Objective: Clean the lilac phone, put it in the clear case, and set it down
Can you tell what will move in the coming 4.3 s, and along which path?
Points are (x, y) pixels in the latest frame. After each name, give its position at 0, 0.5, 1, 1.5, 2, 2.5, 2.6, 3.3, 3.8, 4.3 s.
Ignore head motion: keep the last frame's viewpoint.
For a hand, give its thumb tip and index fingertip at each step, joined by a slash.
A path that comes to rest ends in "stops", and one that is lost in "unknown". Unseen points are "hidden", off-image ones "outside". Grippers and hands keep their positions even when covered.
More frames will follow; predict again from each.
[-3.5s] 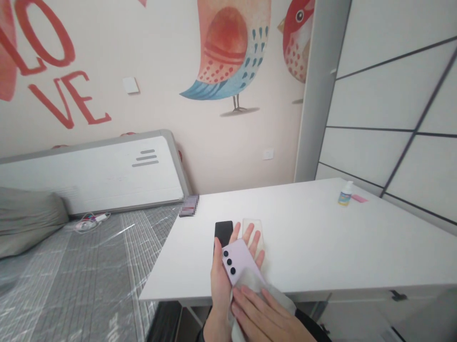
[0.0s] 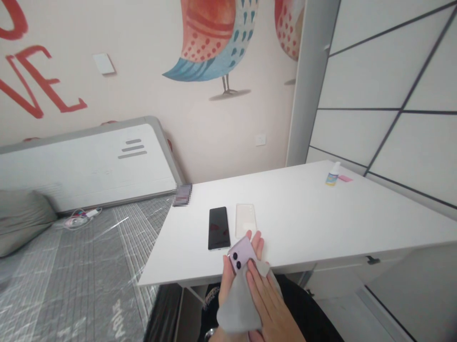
lilac phone: (243, 259) (206, 244) (209, 243) (223, 239) (246, 228) (247, 224) (248, 226) (244, 232) (251, 245) (260, 243)
clear phone case: (246, 220) (246, 220) (246, 220) (254, 223) (257, 216) (256, 218) (254, 222) (245, 235) (252, 245) (259, 243)
grey cleaning cloth: (243, 301) (274, 256) (288, 212) stops
left hand: (230, 252)/(250, 234) (179, 232)/(195, 216) (189, 222)/(205, 212) (221, 211)/(225, 216) (242, 215)/(231, 201) (241, 213)/(229, 197) (243, 213)/(232, 197) (234, 211)/(240, 208) (244, 217)/(251, 212) (260, 238)/(256, 220)
right hand: (241, 318)/(245, 273) (277, 245)/(265, 252) (253, 240)/(249, 227) (258, 234)/(262, 241) (262, 232)/(265, 215) (258, 235)/(255, 222) (258, 235)/(253, 222) (260, 224)/(258, 242) (259, 214)/(255, 216) (263, 211)/(260, 213)

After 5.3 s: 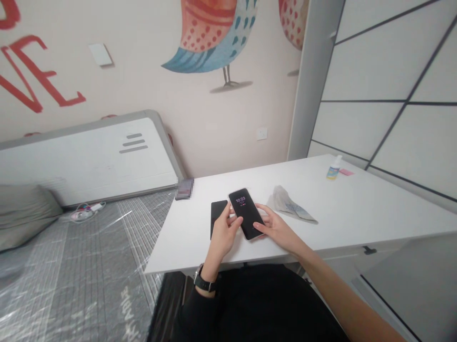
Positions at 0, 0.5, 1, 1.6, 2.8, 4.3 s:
grey cleaning cloth: (289, 204) (289, 204) (289, 204) (287, 202) (239, 220) (283, 281)
left hand: (244, 216)/(236, 199) (235, 237)/(227, 215) (236, 239)/(234, 220) (255, 254)/(254, 233) (251, 254)/(251, 234) (285, 258)/(276, 224)
right hand: (252, 221)/(250, 206) (249, 222)/(245, 207) (246, 224)/(247, 217) (279, 200)/(285, 206) (237, 226)/(235, 228) (274, 262)/(266, 247)

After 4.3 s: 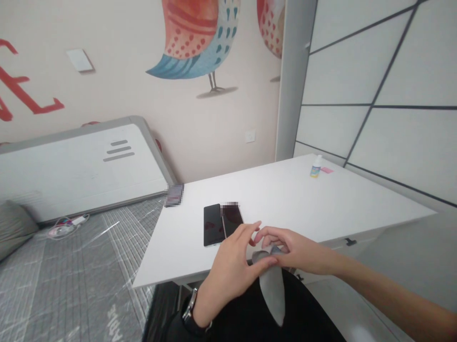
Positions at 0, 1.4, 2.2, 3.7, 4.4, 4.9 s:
grey cleaning cloth: (271, 280) (266, 215) stops
small spray bottle: (316, 166) (316, 166) (319, 167) (276, 208) (278, 205) (309, 171)
left hand: (273, 258)/(264, 225) (262, 239)/(257, 236) (240, 217)/(235, 201) (230, 240)/(227, 221) stops
right hand: (262, 262)/(255, 248) (298, 222)/(287, 225) (307, 168)/(313, 160) (273, 213)/(263, 208) (273, 209)/(264, 202) (302, 174)/(306, 161)

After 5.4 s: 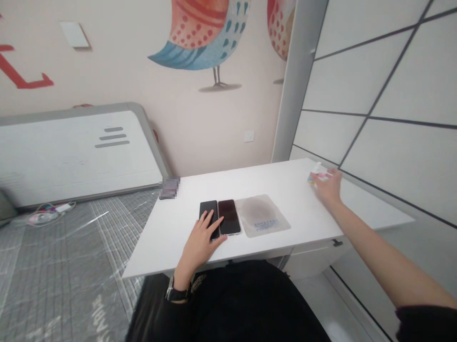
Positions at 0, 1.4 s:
right hand: (313, 169)/(324, 164) (252, 230)/(247, 205)

